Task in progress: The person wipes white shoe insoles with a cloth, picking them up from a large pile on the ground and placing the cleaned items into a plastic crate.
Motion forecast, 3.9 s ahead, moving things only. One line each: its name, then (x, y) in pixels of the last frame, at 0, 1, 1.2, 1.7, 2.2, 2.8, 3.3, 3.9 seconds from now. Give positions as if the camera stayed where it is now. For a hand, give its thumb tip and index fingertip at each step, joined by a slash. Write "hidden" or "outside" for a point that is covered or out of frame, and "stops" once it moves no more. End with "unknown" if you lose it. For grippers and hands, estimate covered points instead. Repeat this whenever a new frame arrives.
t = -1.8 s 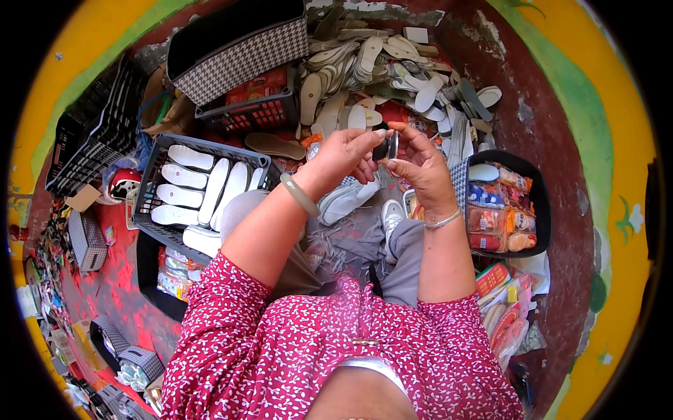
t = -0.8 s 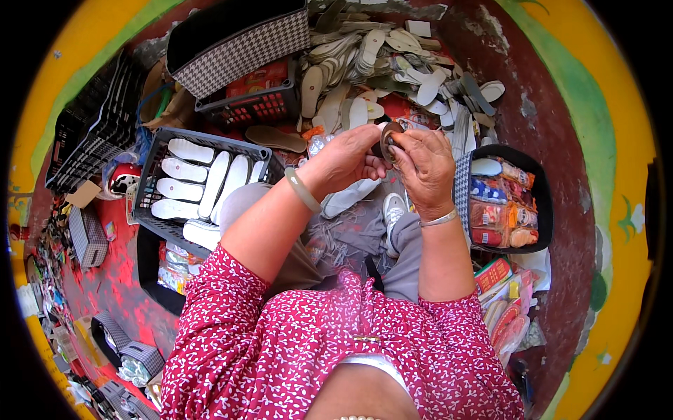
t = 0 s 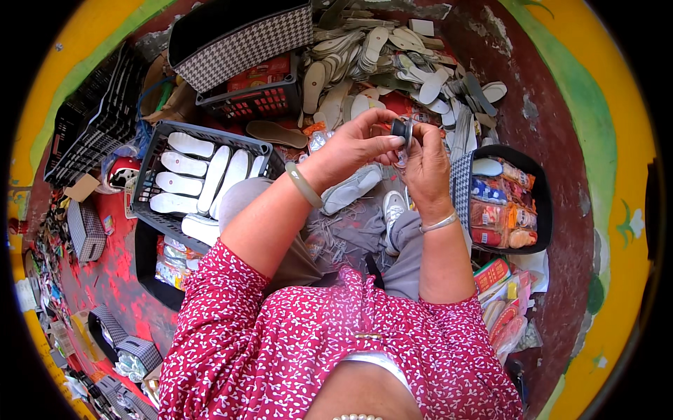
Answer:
left hand: (395, 139)/(399, 122) (404, 148)/(401, 124) (394, 123)/(397, 135) stops

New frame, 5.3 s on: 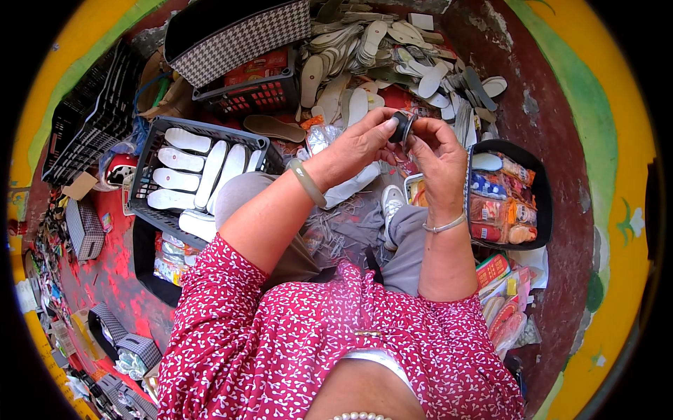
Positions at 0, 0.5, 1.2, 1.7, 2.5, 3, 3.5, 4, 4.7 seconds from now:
black knob with metal disc: (402, 128) (401, 128) (402, 129) (402, 128) (404, 129) (406, 131) (401, 137) (412, 141) (412, 136)
left hand: (391, 120)/(406, 118) (390, 120)/(405, 118) (392, 120)/(408, 119) (393, 121)/(408, 118) (393, 122)/(407, 118) (398, 127)/(408, 121) (398, 123)/(402, 127) (403, 148)/(403, 128) (408, 147)/(408, 117)
right hand: (407, 136)/(416, 120) (408, 137)/(416, 118) (409, 136)/(416, 121) (409, 136)/(414, 125) (409, 135)/(414, 126) (409, 136)/(413, 128) (406, 147)/(411, 136) (415, 143)/(418, 129) (418, 139)/(421, 125)

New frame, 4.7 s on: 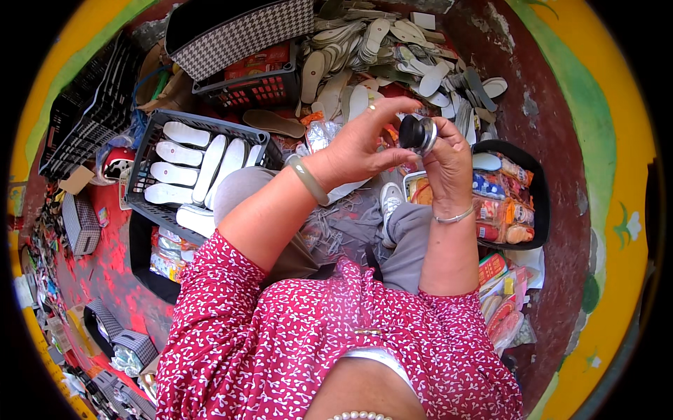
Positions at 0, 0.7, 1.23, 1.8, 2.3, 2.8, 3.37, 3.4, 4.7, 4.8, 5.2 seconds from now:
black knob with metal disc: (416, 133) (412, 137) (406, 142) (416, 139) (405, 134) (404, 137) (403, 136) (403, 136) (401, 133) (401, 135) (400, 141)
left hand: (413, 144)/(413, 115) (402, 123)/(406, 125) (398, 115)/(402, 143) (409, 135)/(410, 125) (399, 123)/(410, 119) (394, 122)/(414, 125) (389, 119)/(408, 118) (389, 119)/(408, 118) (388, 110)/(406, 126) (389, 111)/(406, 127) (393, 115)/(407, 132)
right hand: (423, 137)/(425, 123) (417, 139)/(418, 127) (412, 145)/(415, 132) (420, 141)/(422, 128) (407, 144)/(425, 117) (411, 146)/(427, 118) (418, 144)/(420, 129) (418, 144)/(420, 130) (417, 139)/(423, 128) (415, 141)/(419, 130) (410, 137)/(418, 142)

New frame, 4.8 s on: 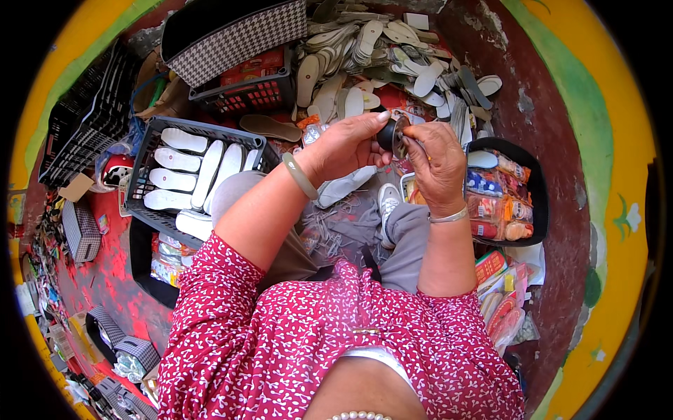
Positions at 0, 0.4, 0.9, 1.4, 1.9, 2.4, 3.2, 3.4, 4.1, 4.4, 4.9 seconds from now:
black knob with metal disc: (393, 134) (393, 141) (392, 136) (393, 140) (390, 135) (386, 131) (391, 134) (387, 131) (377, 129) (372, 125) (372, 137)
left hand: (381, 111)/(398, 127) (384, 115)/(399, 132) (381, 111)/(396, 131) (383, 116)/(401, 133) (379, 112)/(397, 132) (380, 108)/(384, 131) (401, 145)/(397, 118) (390, 131)/(387, 114) (368, 114)/(384, 104) (359, 99)/(383, 99) (366, 110)/(383, 110)
right hand: (407, 140)/(411, 129) (402, 136)/(411, 141) (403, 140)/(409, 131) (402, 134)/(413, 142) (399, 137)/(406, 132) (403, 126)/(394, 128) (407, 130)/(394, 133) (410, 126)/(392, 127) (370, 139)/(388, 109) (367, 146)/(389, 105) (363, 154)/(377, 113)

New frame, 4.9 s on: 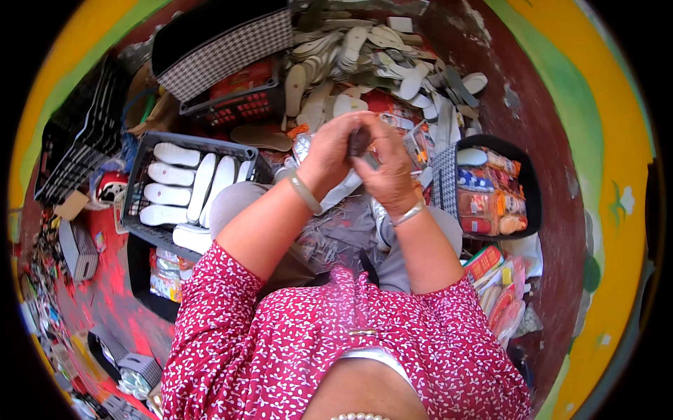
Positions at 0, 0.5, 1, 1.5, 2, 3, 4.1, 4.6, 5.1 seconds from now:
black knob with metal disc: (360, 141) (408, 132) (537, 335) (473, 271) (470, 269) hidden hidden hidden hidden
gray cloth: (348, 228) (348, 228) (348, 228) (348, 228) (348, 228) (348, 228) (361, 233) (359, 231) (380, 147)
left hand: (352, 115)/(369, 114) (366, 112)/(394, 117) (395, 145)/(403, 154) (378, 147)/(380, 151) (373, 158)/(373, 156) (375, 153)/(359, 164) (352, 244)/(355, 233) (353, 238)/(358, 233) (362, 148)/(363, 150)
right hand: (352, 158)/(363, 117) (403, 147)/(421, 120) (529, 335)/(544, 327) (468, 278)/(483, 268) (465, 273)/(477, 260) (485, 223)/(486, 221) (417, 176)/(419, 172) (413, 181)/(414, 181) (425, 145)/(418, 148)

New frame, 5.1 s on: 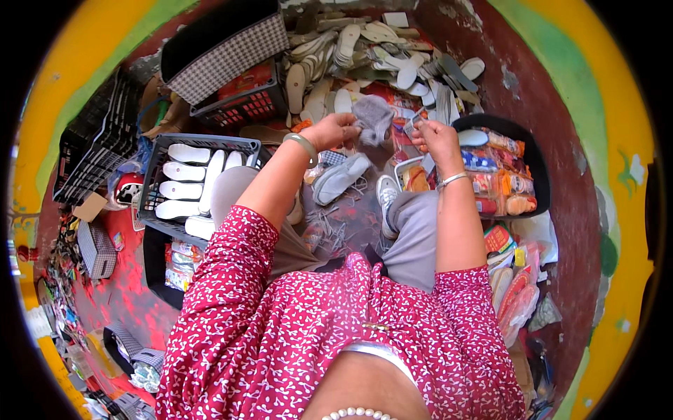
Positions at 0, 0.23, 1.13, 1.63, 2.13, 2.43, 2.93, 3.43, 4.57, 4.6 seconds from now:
gray cloth: (371, 118) (320, 130) (415, 130) (436, 146) (452, 169) (454, 175) (449, 174) (383, 205) (401, 129) (418, 148)
stack of white insoles: (341, 178) (341, 178) (341, 178) (341, 178) (346, 178) (348, 178) (354, 188) (353, 111) (309, 86) (307, 84)
left hand: (361, 127)/(362, 129) (347, 99)/(343, 104) (384, 200)/(417, 179) (343, 153)/(339, 152) (338, 186)/(334, 180) (337, 184)/(334, 179) (341, 196)/(339, 188) (343, 116)/(349, 111) (302, 91)/(315, 78) (300, 90)/(316, 77)
right hand: (418, 122)/(413, 127) (414, 114)/(404, 116) (424, 119)/(422, 112) (425, 127)/(420, 115) (413, 146)/(420, 111) (415, 145)/(416, 113) (401, 147)/(404, 114) (399, 196)/(404, 189) (392, 111)/(387, 109) (389, 112)/(384, 107)

